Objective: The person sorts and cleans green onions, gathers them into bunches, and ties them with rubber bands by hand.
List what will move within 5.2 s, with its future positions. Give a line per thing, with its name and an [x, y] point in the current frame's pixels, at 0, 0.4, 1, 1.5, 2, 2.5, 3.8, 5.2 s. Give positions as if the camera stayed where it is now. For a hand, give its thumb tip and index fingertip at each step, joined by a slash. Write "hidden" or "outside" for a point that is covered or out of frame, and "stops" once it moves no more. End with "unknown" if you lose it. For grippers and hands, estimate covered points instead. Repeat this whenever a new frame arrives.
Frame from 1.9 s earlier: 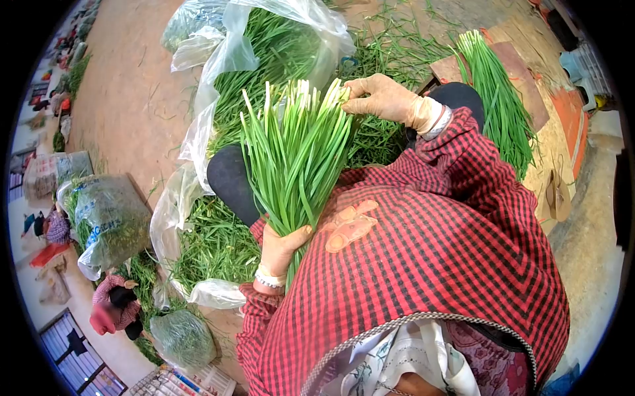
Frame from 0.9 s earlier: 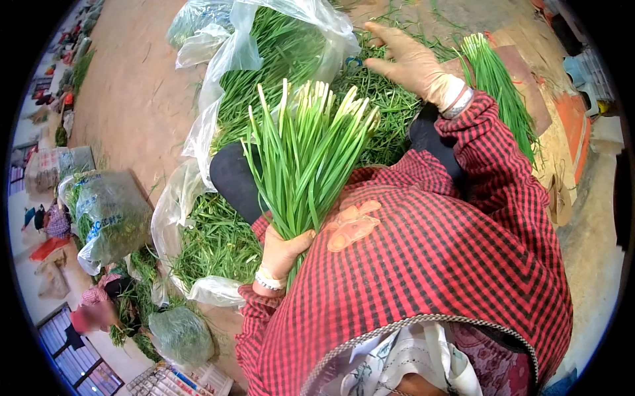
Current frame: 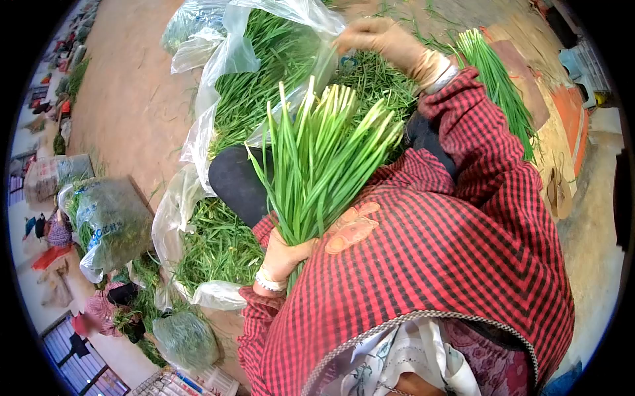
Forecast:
bunch of green onions: [313, 168] [297, 162] [287, 164] [292, 167] [305, 167] [287, 166] [290, 169] [343, 78]
left hand: [319, 239]/[315, 219] [303, 231]/[306, 205] [311, 230]/[305, 207] [308, 237]/[303, 213] [309, 240]/[305, 213] [296, 237]/[307, 214] [306, 234]/[309, 217] [378, 155]/[374, 130]
right hand: [342, 46]/[337, 46] [383, 84]/[378, 72] [328, 114]/[340, 116] [375, 37]/[384, 23] [375, 41]/[378, 37] [341, 108]/[337, 105] [337, 137]/[329, 122] [359, 86]/[328, 83]

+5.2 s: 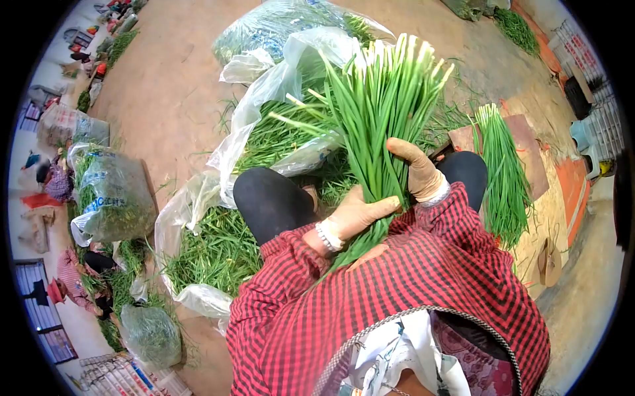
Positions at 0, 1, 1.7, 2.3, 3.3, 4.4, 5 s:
bunch of green onions: [379, 134] [358, 189] [371, 202] [370, 205] [373, 205] [271, 144] [275, 169]
single green onion stalk: hidden hidden [319, 97] [356, 48] hidden hidden hidden
left hand: [393, 202]/[392, 182] [308, 150]/[337, 110] [350, 166]/[368, 122] [346, 175]/[368, 98] [333, 159]/[361, 111] [182, 117]/[176, 99] [168, 164]/[159, 133]
right hand: [392, 143]/[366, 134] [371, 186]/[358, 179] [345, 94]/[338, 102] outside [346, 112]/[327, 67] [373, 129]/[373, 135] [379, 211]/[388, 199]

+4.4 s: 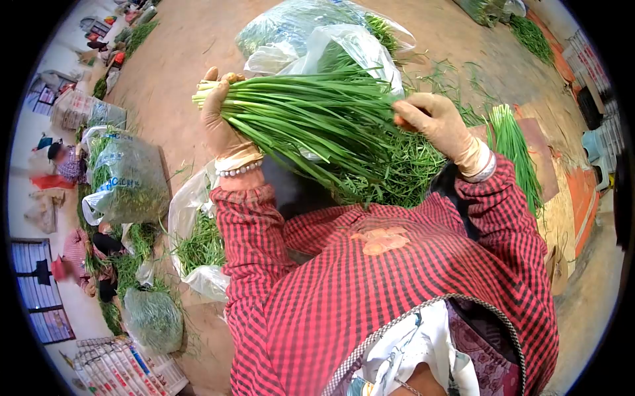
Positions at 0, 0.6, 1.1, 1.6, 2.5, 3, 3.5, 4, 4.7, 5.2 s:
bunch of green onions: [303, 119] [307, 140] [305, 124] [318, 120] [432, 114] [572, 170] [508, 141] [497, 147] stops
red tie band: hidden hidden hidden hidden hidden [472, 146] [474, 148] [476, 151] [522, 132] [466, 146]
left hand: [222, 86]/[215, 71] [204, 126]/[198, 97] [225, 102]/[215, 91] [248, 99]/[236, 86] [440, 93]/[395, 34] [463, 136]/[457, 130] [501, 144]/[491, 125] [476, 146]/[473, 141] [468, 154]/[466, 150] [458, 143]/[456, 142]
right hand: [398, 109]/[396, 118] [399, 194]/[406, 185] [352, 166]/[353, 174] [334, 138]/[338, 156] [415, 108]/[417, 65] [568, 142]/[575, 123] [507, 122]/[509, 113] [514, 131]/[521, 133] [516, 144]/[518, 149] [515, 135]/[518, 137]

